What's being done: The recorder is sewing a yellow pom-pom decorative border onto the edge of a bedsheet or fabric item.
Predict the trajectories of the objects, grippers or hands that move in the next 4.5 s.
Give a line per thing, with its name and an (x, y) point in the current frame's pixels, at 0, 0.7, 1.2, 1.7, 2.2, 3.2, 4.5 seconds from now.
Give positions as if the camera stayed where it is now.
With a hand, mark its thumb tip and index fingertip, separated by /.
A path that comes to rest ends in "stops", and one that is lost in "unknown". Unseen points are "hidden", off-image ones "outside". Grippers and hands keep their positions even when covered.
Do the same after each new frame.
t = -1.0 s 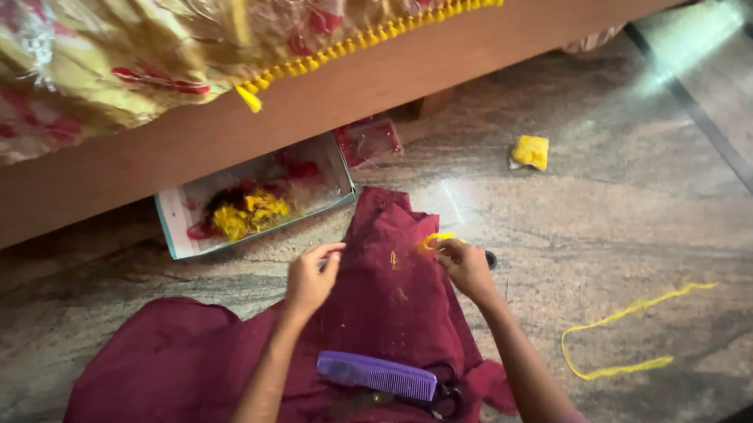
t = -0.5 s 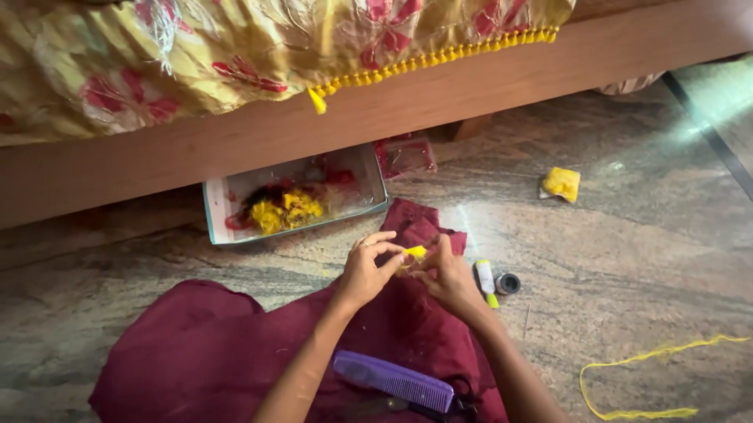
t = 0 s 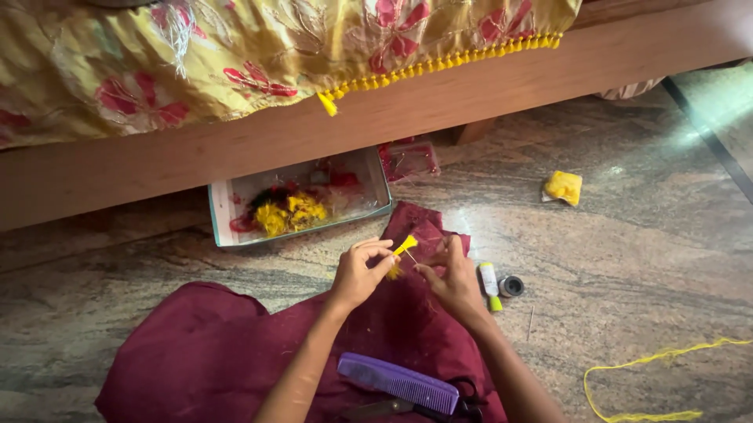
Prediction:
small yellow tassel with needle: (407, 244) (403, 250) (409, 259) (408, 261) (401, 221) hidden (357, 165)
left hand: (395, 259)/(393, 255) (388, 255)/(388, 241) (294, 132)/(290, 127) (328, 116)/(330, 111) (334, 139)/(332, 142) (342, 149)/(340, 147) (343, 149)/(339, 145)
right hand: (418, 266)/(440, 249) (422, 266)/(444, 249) (424, 281)/(410, 269) (421, 282)/(412, 270) (393, 204)/(389, 196) (351, 143)/(347, 135) (352, 149)/(349, 145)

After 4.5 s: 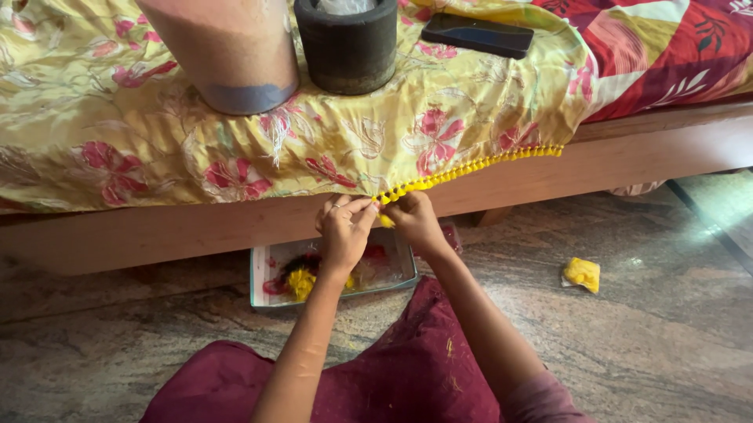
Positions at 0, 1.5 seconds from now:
left hand: (376, 206)/(372, 202) (391, 199)/(396, 194)
right hand: (382, 206)/(379, 203) (407, 155)/(403, 163)

